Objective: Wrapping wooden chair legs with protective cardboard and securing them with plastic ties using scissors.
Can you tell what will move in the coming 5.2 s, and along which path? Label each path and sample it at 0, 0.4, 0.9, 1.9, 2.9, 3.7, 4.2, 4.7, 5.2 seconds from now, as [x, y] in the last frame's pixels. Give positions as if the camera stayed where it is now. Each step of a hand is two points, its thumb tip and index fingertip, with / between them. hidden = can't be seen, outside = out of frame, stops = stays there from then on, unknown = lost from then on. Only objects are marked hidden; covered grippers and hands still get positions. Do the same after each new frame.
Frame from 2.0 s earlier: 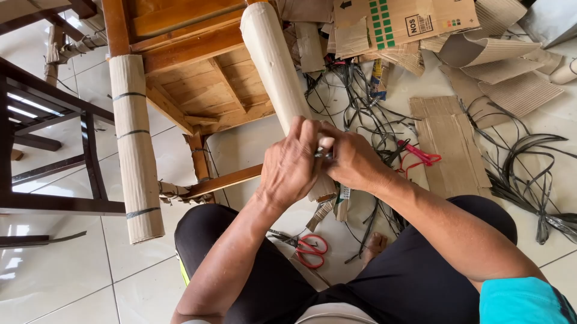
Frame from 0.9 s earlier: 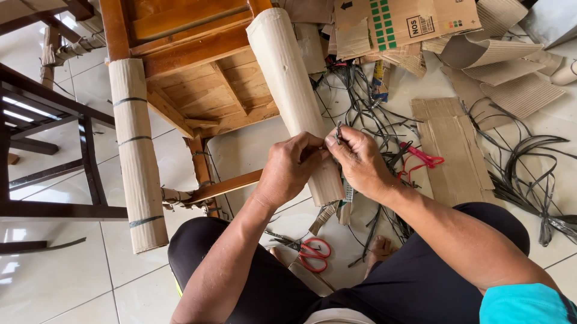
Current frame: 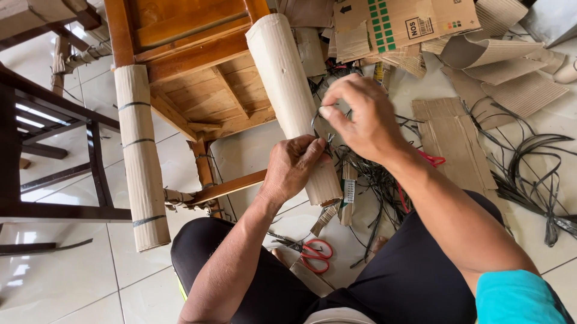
black plastic tie strap: [315, 124] [318, 130] [339, 132] [335, 143] [315, 156] [303, 153] [314, 142] [328, 140] [320, 136]
left hand: [321, 140]/[327, 155] [321, 142]/[325, 144] [324, 148]/[331, 146] [322, 154]/[327, 153] [297, 161]/[295, 164] [288, 141]/[294, 166] [295, 134]/[308, 155] [322, 145]/[325, 147] [319, 144]/[319, 147]
right hand: [330, 107]/[327, 104] [333, 149]/[334, 155] [335, 150]/[330, 144] [332, 153]/[330, 150] [344, 153]/[345, 159] [319, 148]/[325, 159] [337, 135]/[339, 144] [327, 145]/[331, 147] [324, 150]/[328, 130]

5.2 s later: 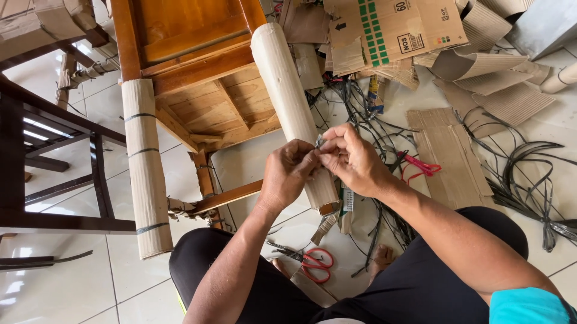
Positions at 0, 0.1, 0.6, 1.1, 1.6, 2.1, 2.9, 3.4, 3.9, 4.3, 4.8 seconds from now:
red-handled scissors: [305, 258] [305, 258] [305, 258] [305, 258] [305, 258] [305, 258] [305, 258] [305, 258] [305, 258] [305, 259] [295, 244]
black plastic tie strap: [318, 144] [315, 144] [313, 159] [316, 165] [317, 164] [318, 166] [320, 168] [325, 167] [299, 153] [290, 151] [278, 154]
left hand: [317, 152]/[318, 154] [314, 149]/[316, 153] [313, 173]/[295, 133] [319, 179]/[313, 167] [321, 173]/[315, 175] [301, 176]/[299, 182] [302, 164]/[310, 176] [323, 171]/[328, 168] [283, 149]/[295, 159] [275, 150]/[285, 157] [263, 151]/[273, 154]
right hand: [323, 157]/[326, 138] [319, 162]/[323, 144] [318, 165]/[319, 164] [317, 161]/[315, 166] [315, 159]/[316, 166] [330, 151]/[333, 155] [330, 136]/[336, 152] [325, 168]/[334, 174] [321, 266]/[310, 254] [305, 265]/[305, 251] [291, 255]/[293, 239]

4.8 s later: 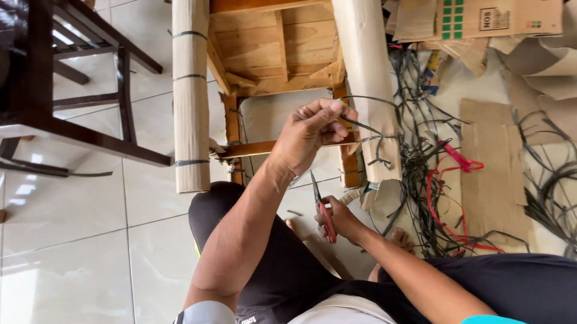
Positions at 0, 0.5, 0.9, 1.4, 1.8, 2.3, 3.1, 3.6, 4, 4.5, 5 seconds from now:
red-handled scissors: [324, 211] [355, 197] [358, 188] [358, 184] [325, 204] [329, 230] [334, 228] stops
black plastic tie strap: [355, 112] [358, 106] [359, 110] [361, 112] [356, 99] [369, 106] [377, 56] [369, 46] [365, 49] [365, 46] [359, 45]
left hand: [339, 104]/[347, 111] [330, 107]/[331, 123] [328, 113]/[326, 130] [330, 118]/[325, 132] [317, 95]/[322, 104] [342, 115]/[339, 119] [385, 59]/[352, 32] [376, 35]/[349, 33] [353, 45]/[367, 66] [351, 17]/[377, 38] [342, 14]/[346, 21]
right hand: [316, 220]/[318, 205] [345, 206]/[339, 189] [353, 189]/[342, 174] [354, 183]/[338, 176] [314, 212]/[316, 210] [341, 235]/[333, 239] [398, 68]/[398, 52] [385, 57]/[368, 63] [379, 69]/[366, 80] [382, 64]/[369, 83] [380, 71]/[369, 92]

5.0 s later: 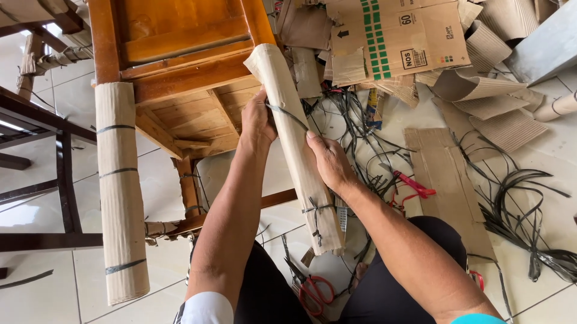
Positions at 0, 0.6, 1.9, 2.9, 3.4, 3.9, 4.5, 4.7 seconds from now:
black plastic tie strap: [288, 114] [291, 110] hidden [263, 123] [275, 138] [275, 114] [292, 109] [301, 111]
left hand: [266, 89]/[271, 94] [272, 102]/[290, 121] [294, 140]/[302, 143] [266, 125]/[269, 132] [263, 126]/[265, 135] [274, 126]/[273, 138] [286, 125]/[280, 134] [290, 120]/[290, 122]
right hand: [310, 136]/[306, 154] [311, 133]/[310, 155] [314, 148]/[311, 157] [290, 136]/[311, 125] [282, 144]/[303, 115] [305, 123]/[301, 141] [308, 128]/[304, 122] [315, 131]/[313, 126]

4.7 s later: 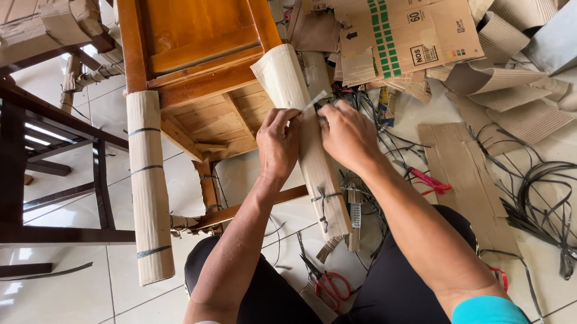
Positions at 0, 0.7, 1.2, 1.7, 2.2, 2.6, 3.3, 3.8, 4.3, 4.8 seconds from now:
black plastic tie strap: [308, 105] [305, 98] [293, 96] [324, 104] [321, 117] [309, 116] [286, 103] [286, 102] [293, 115] [289, 92]
left hand: [299, 114]/[299, 115] [314, 112]/[317, 121] [304, 105]/[309, 111] [294, 108]/[299, 112] [294, 115]/[299, 117] [279, 119]/[279, 126] [265, 112]/[266, 125] [269, 106]/[275, 121] [281, 102]/[285, 116] [277, 94]/[282, 108]
right hand: [322, 123]/[321, 119] [296, 78]/[303, 87] [314, 116]/[316, 122] [323, 97]/[309, 92] [308, 105]/[305, 110] [333, 115]/[336, 126] [300, 97]/[292, 107] [306, 94]/[313, 115] [311, 98]/[311, 118] [301, 105]/[302, 120]

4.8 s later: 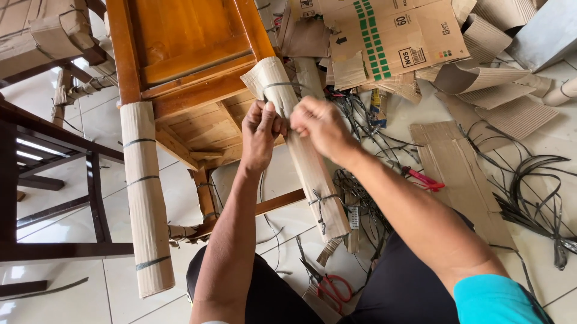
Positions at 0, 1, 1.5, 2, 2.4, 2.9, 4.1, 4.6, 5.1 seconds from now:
black plastic tie strap: [282, 99] [282, 110] [284, 117] [286, 122] [290, 124] [290, 123] [289, 127] [298, 120] [268, 192]
left hand: [270, 102]/[276, 115] [284, 115]/[291, 120] [281, 128]/[267, 113] [280, 129]/[264, 112] [291, 133]/[288, 127] [293, 127]/[290, 131] [265, 117]/[269, 125] [279, 123]/[274, 121] [279, 150]/[280, 145]
right hand: [294, 112]/[296, 126] [293, 118]/[290, 103] [292, 122]/[286, 118] [289, 123]/[289, 124] [291, 115]/[289, 122] [290, 115]/[292, 128] [306, 91]/[310, 106] [316, 92]/[319, 110] [285, 261]/[276, 265]

